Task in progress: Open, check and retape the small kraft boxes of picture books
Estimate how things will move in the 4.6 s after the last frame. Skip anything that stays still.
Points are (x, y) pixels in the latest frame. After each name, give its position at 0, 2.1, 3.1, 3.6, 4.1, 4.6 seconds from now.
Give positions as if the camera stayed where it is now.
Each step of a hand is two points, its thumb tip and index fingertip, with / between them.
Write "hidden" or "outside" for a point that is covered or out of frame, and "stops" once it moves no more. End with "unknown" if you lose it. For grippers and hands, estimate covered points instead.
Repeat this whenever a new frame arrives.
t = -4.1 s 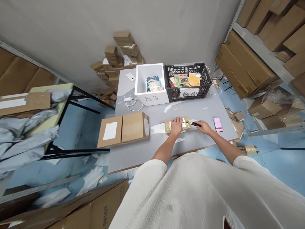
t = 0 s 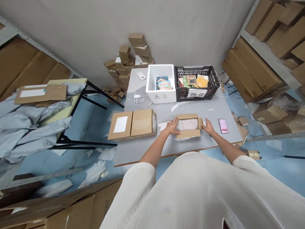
small kraft box with yellowish tape: (187, 126) (189, 126) (186, 126) (185, 126) (186, 126) (183, 116)
translucent white wrapping sleeve: (188, 124) hidden (209, 104) (207, 116) stops
small pink picture book: hidden hidden (204, 110) (202, 118) stops
left hand: (181, 135)/(179, 118) (182, 134)/(180, 119) (181, 134)/(179, 118) (180, 134)/(178, 119) (180, 134)/(179, 119) (176, 128)/(175, 113)

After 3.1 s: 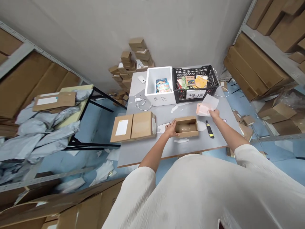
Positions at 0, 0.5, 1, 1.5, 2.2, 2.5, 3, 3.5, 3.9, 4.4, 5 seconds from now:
small kraft box with yellowish tape: (186, 127) (185, 127) (185, 127) (183, 118) (170, 118) (167, 118) stops
translucent white wrapping sleeve: (208, 104) (207, 117) (207, 117) (207, 117) (207, 117) (206, 117) (204, 117) (201, 120) (197, 120) (193, 118) (166, 114)
small pink picture book: (204, 110) (203, 118) (202, 118) (202, 118) (202, 118) (200, 119) stops
left hand: (180, 136)/(178, 120) (180, 136)/(177, 120) (179, 135)/(178, 120) (175, 129)/(174, 114) (168, 125)/(167, 116) (182, 124)/(184, 115) (198, 129)/(201, 123) (200, 131)/(201, 126) (198, 131)/(199, 123) (192, 122)/(193, 119) (168, 120)/(171, 115)
right hand: (208, 111)/(209, 109) (205, 122)/(207, 122) (198, 129)/(195, 125) (193, 124)/(190, 117) (185, 122)/(184, 118) (201, 120)/(198, 118) (206, 125)/(206, 118) (203, 127)/(201, 126) (201, 124)/(199, 124) (194, 118)/(194, 117) (172, 121)/(168, 117)

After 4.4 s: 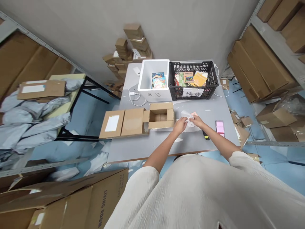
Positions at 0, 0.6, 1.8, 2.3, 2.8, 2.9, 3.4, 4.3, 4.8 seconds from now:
translucent white wrapping sleeve: (188, 119) (160, 113) (160, 116) stops
small pink picture book: (194, 116) (194, 116) (193, 119) (190, 119) (194, 120) (192, 122) (190, 126) stops
left hand: (186, 123)/(188, 119) (161, 119)/(164, 114) (187, 127)/(189, 123) (190, 125)/(187, 120) (188, 122)/(189, 121) (187, 125)/(189, 122) (187, 134)/(187, 130) (186, 132)/(185, 128) (189, 133)/(188, 130)
right hand: (189, 119)/(189, 118) (165, 121)/(162, 115) (199, 123)/(197, 121) (195, 124)/(194, 121) (198, 116)/(196, 119) (196, 120)/(196, 121) (192, 131)/(193, 130) stops

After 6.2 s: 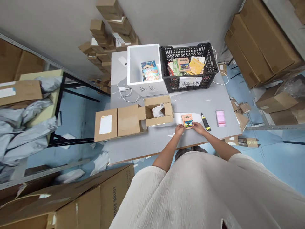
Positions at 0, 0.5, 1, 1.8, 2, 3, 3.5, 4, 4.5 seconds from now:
small kraft box with yellowish tape: (158, 111) (158, 111) (158, 111) (158, 111) (158, 111) (160, 111) (159, 109) (161, 110) (180, 104)
translucent white wrapping sleeve: (158, 111) (158, 111) (158, 111) (158, 111) (158, 111) (160, 110) (159, 109) (162, 109) (180, 104)
small pink picture book: (187, 121) (190, 109) (188, 86) (182, 66) stops
left hand: (187, 126)/(184, 124) (189, 117)/(187, 115) (185, 93)/(183, 93) (177, 93)/(177, 91) (172, 99)/(171, 97) (149, 117)/(142, 114) (153, 123)/(150, 112) (153, 116)/(152, 113) (167, 112)/(168, 108)
right hand: (192, 126)/(191, 125) (193, 116)/(194, 114) (193, 91)/(193, 91) (187, 94)/(187, 93) (184, 100)/(183, 99) (173, 114)/(174, 113) (174, 113)/(175, 111) (173, 118)/(173, 114) (192, 113)/(192, 110)

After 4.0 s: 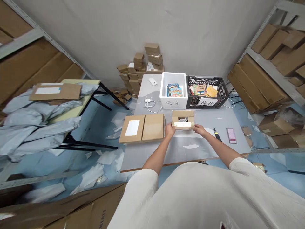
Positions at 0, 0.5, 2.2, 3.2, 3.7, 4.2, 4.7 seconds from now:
small kraft box with yellowish tape: (183, 120) (201, 117) (257, 149) hidden hidden hidden hidden
translucent white wrapping sleeve: (183, 120) (200, 116) hidden hidden hidden hidden hidden
sealed kraft box with white labels: (153, 127) (153, 127) (153, 127) (153, 127) (156, 127) (158, 126) (175, 126)
left hand: (174, 125)/(174, 123) (188, 122)/(189, 119) (240, 138)/(244, 134) (182, 135)/(184, 130) (153, 140)/(154, 133) (153, 140)/(151, 133) (171, 137)/(169, 130)
right hand: (192, 128)/(192, 126) (210, 125)/(209, 123) (258, 150)/(256, 149) (199, 135)/(198, 134) (171, 137)/(169, 135) (167, 137)/(166, 134) (183, 133)/(183, 131)

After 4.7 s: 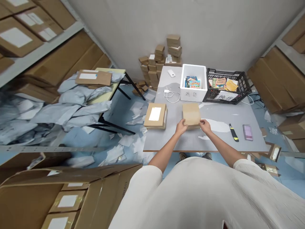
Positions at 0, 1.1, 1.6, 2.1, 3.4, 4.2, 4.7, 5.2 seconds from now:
sealed kraft box with white labels: (192, 116) (211, 118) (208, 118) (211, 120) (211, 121) (210, 119) (209, 124) (209, 123)
left hand: (188, 126)/(186, 119) (207, 130)/(207, 127) (205, 126)/(200, 119) (203, 120)/(200, 115) (202, 119)/(199, 115) (201, 116)/(196, 115) (200, 122)/(196, 120) (202, 121)/(197, 116)
right hand: (199, 123)/(199, 121) (218, 119)/(217, 112) (221, 119)/(219, 117) (223, 122)/(223, 118) (223, 120)/(223, 121) (223, 119)/(224, 118) (220, 124)/(221, 122) (220, 124)/(222, 116)

